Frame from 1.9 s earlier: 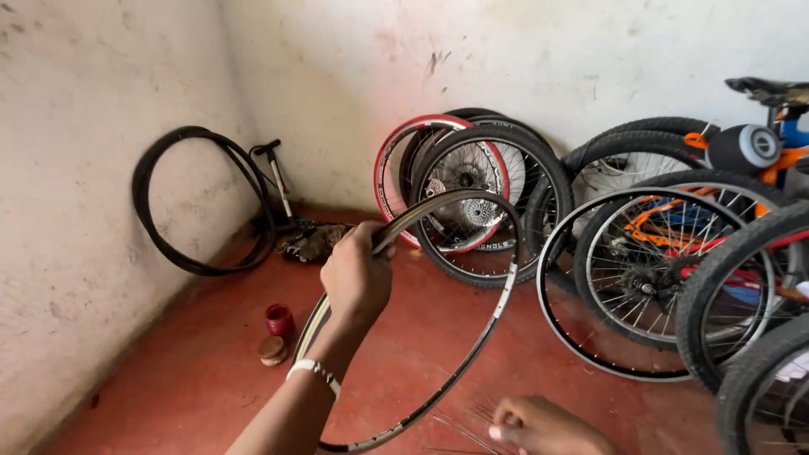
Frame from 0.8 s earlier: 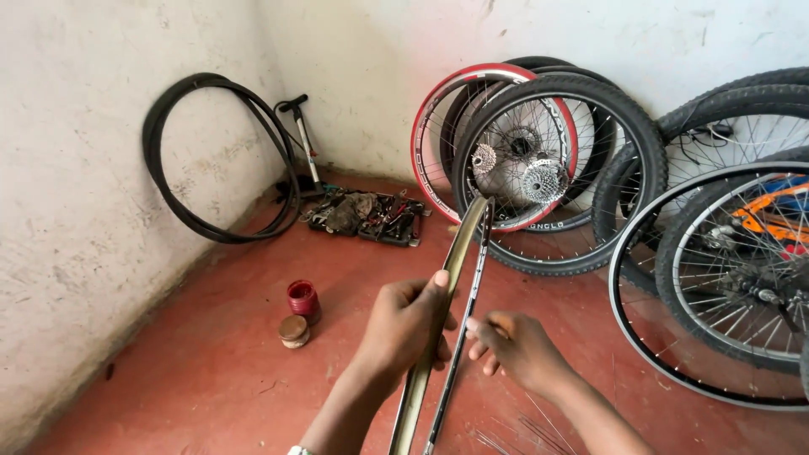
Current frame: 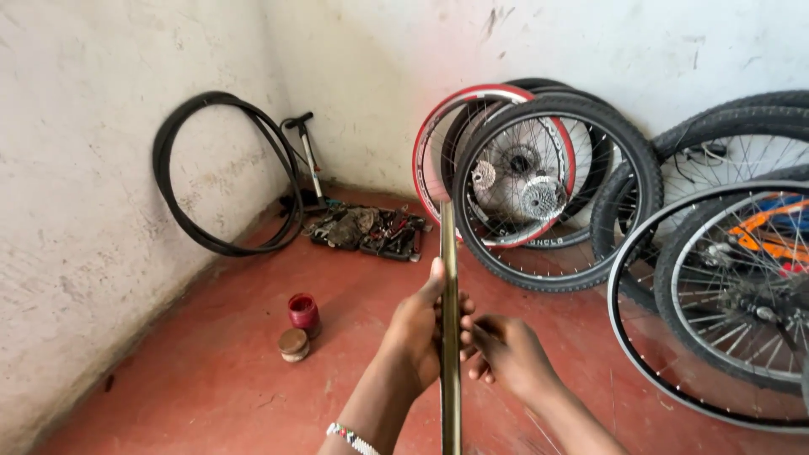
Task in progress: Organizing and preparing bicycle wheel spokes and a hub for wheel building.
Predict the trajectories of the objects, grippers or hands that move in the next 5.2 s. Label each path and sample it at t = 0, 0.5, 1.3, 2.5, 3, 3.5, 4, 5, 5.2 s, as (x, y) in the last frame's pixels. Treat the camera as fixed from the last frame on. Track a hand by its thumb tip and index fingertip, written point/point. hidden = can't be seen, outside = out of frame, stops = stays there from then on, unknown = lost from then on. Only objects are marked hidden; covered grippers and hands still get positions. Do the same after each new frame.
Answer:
bare silver bicycle rim: (450, 341) (455, 320) (461, 327) (434, 348) (447, 363) (436, 379) (429, 376) (446, 377) (446, 377)
black wheel hub with spokes: hidden hidden hidden hidden outside outside outside (461, 345) (458, 339)
left hand: (433, 259)/(464, 299) (449, 269)/(469, 279) (465, 289)/(482, 275) (364, 351)/(379, 347) (385, 400)/(401, 411) (378, 431)/(393, 447) outside/(405, 450) (473, 336)/(462, 306) (460, 348)/(451, 303)
right hand: (464, 324)/(466, 347) (482, 292)/(484, 293) (491, 321)/(495, 301) (507, 396)/(517, 392) (633, 396)/(634, 402) outside outside (487, 356)/(471, 321) (515, 318)/(510, 318)

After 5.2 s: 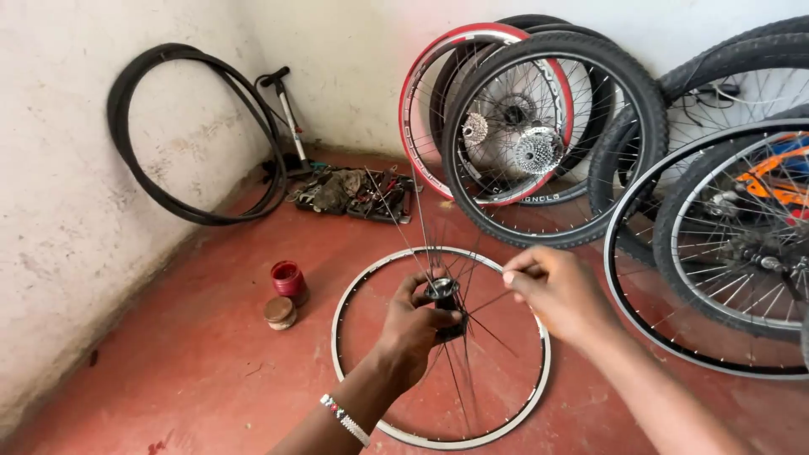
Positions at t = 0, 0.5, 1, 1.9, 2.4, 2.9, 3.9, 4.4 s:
black wheel hub with spokes: (446, 308) (470, 307) (466, 305) (454, 304) (447, 304) (444, 304) (444, 293) (451, 295)
left hand: (450, 317)/(440, 271) (466, 317)/(458, 269) (477, 323)/(452, 267) (465, 309)/(449, 272) (453, 307)/(451, 276) (453, 304)/(451, 277) (449, 296)/(452, 271) (455, 300)/(454, 274)
right hand: (508, 284)/(502, 283) (465, 304)/(469, 273) (467, 291)/(466, 291) (467, 282)/(467, 274) (461, 270)/(459, 279) (454, 274)/(453, 273) (461, 252)/(462, 250) (485, 265)/(481, 261)

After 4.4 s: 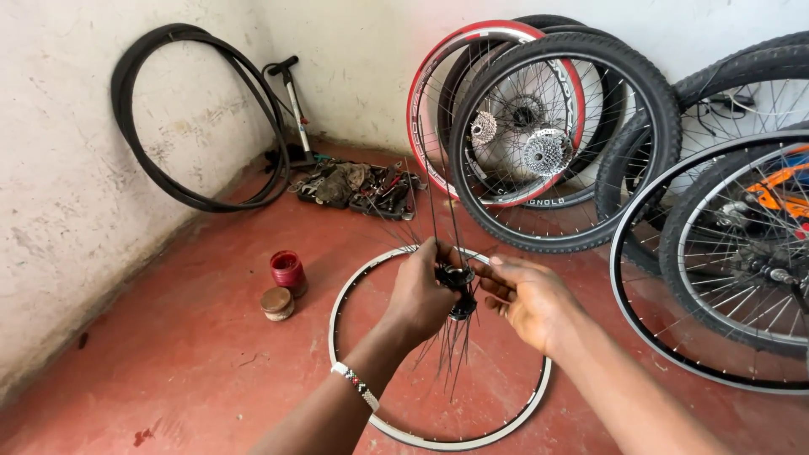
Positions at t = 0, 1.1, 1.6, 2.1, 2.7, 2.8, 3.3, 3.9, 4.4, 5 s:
black wheel hub with spokes: (458, 289) (455, 286) (454, 295) (446, 285) (438, 273) (432, 270) (438, 270) (434, 271) (433, 268) (434, 263)
left hand: (460, 296)/(461, 269) (451, 250)/(449, 258) (433, 253)/(440, 264) (427, 246)/(415, 258) (401, 247)/(412, 249) (395, 249)/(406, 250) (394, 253)/(405, 246) (387, 249)/(402, 240) (381, 243)/(400, 233) (395, 238)/(403, 237)
right hand: (493, 261)/(489, 258) (524, 241)/(507, 254) (463, 277)/(449, 255) (471, 292)/(468, 274) (484, 289)/(483, 287) (491, 284)/(490, 283) (520, 282)/(520, 282) (499, 291)/(492, 291) (546, 322)/(538, 323) (506, 276)/(498, 279)

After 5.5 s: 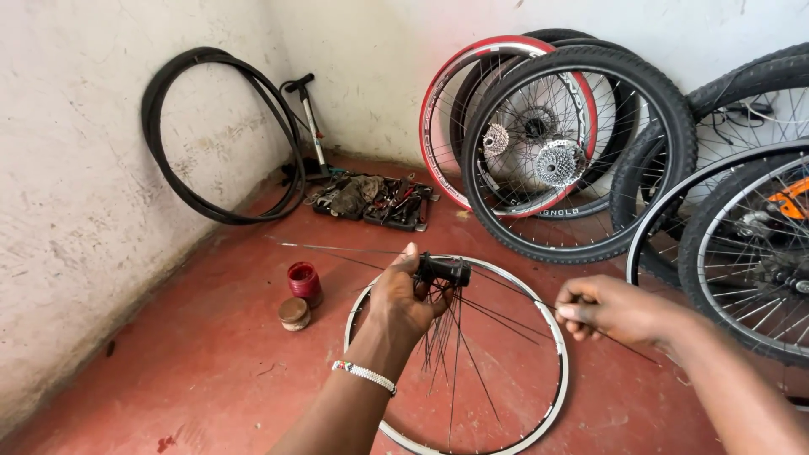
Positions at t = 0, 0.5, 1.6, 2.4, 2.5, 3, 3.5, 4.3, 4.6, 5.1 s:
black wheel hub with spokes: (444, 270) (442, 271) (472, 279) (469, 280) (471, 278) (444, 269) (462, 274) (439, 255) (443, 251) (441, 263)
bunch of loose spokes: (582, 318) (579, 318) (510, 278) (519, 271) (523, 270) (561, 272) (519, 276) (495, 308) (504, 303) (550, 271)
left hand: (409, 245)/(415, 250) (401, 251)/(414, 252) (453, 256)/(453, 254) (453, 254)/(443, 252) (453, 252)/(444, 249) (419, 239)/(419, 238) (434, 247)/(437, 244) (403, 246)/(406, 234) (409, 243)/(411, 231) (412, 244)/(412, 238)
right hand: (565, 312)/(562, 322) (568, 315)/(560, 314) (490, 281)/(489, 277) (491, 280)/(494, 282) (495, 278)/(495, 282) (550, 290)/(548, 285) (501, 273)/(490, 274) (469, 324)/(474, 315) (479, 326)/(484, 318) (527, 289)/(523, 278)

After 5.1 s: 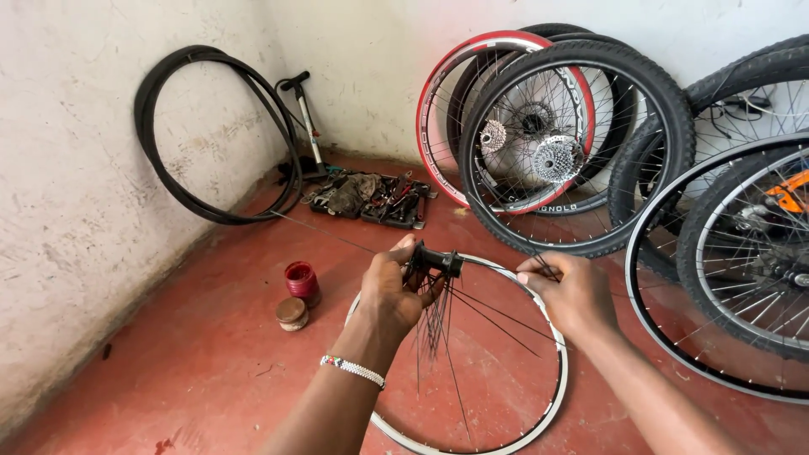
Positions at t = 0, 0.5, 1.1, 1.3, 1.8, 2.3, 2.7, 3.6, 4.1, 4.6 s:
black wheel hub with spokes: (437, 260) (456, 273) (464, 278) (469, 287) (483, 311) (489, 321) (502, 348) (485, 333) (502, 363) (489, 316)
bunch of loose spokes: (546, 268) (512, 281) (517, 263) (512, 267) (513, 273) (517, 274) (543, 286) (500, 275) (537, 267) (557, 272)
left hand: (408, 241)/(408, 235) (428, 256)/(431, 244) (445, 249)/(442, 247) (456, 254)/(450, 254) (474, 270)/(470, 277) (477, 276)/(482, 292) (516, 302)/(507, 316) (465, 260)/(487, 299) (501, 273)/(516, 329) (471, 272)/(476, 292)
right hand: (523, 285)/(519, 275) (494, 287)/(488, 288) (492, 272)/(497, 284) (486, 269)/(487, 274) (491, 283)/(494, 293) (490, 284)/(497, 294) (525, 259)/(531, 264) (482, 275)/(481, 295) (513, 246)/(515, 258) (549, 241)/(541, 261)

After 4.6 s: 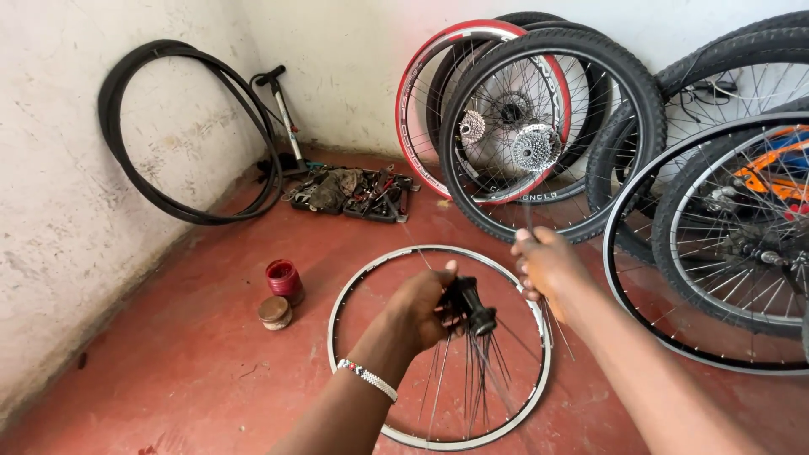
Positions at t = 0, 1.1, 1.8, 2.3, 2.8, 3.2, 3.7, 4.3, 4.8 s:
black wheel hub with spokes: (471, 306) (427, 250) (458, 274) (473, 295) (480, 330) (475, 365) (462, 353) (460, 338) (447, 276)
bunch of loose spokes: (536, 259) (498, 258) (502, 257) (488, 258) (503, 250) (559, 278) (570, 278) (565, 286) (493, 269)
left hand: (453, 263)/(458, 283) (388, 245)/(397, 231) (427, 254)/(434, 245) (448, 264)/(456, 264) (476, 276)/(490, 288) (503, 319)/(501, 334) (499, 309)/(491, 327) (481, 286)/(479, 313) (419, 249)/(427, 251)
right hand: (527, 229)/(520, 249) (487, 289)/(483, 285) (489, 283)/(485, 272) (461, 274)/(465, 262) (476, 249)/(483, 259) (556, 228)/(555, 241) (598, 232)/(570, 240) (602, 238)/(576, 250) (466, 268)/(477, 280)

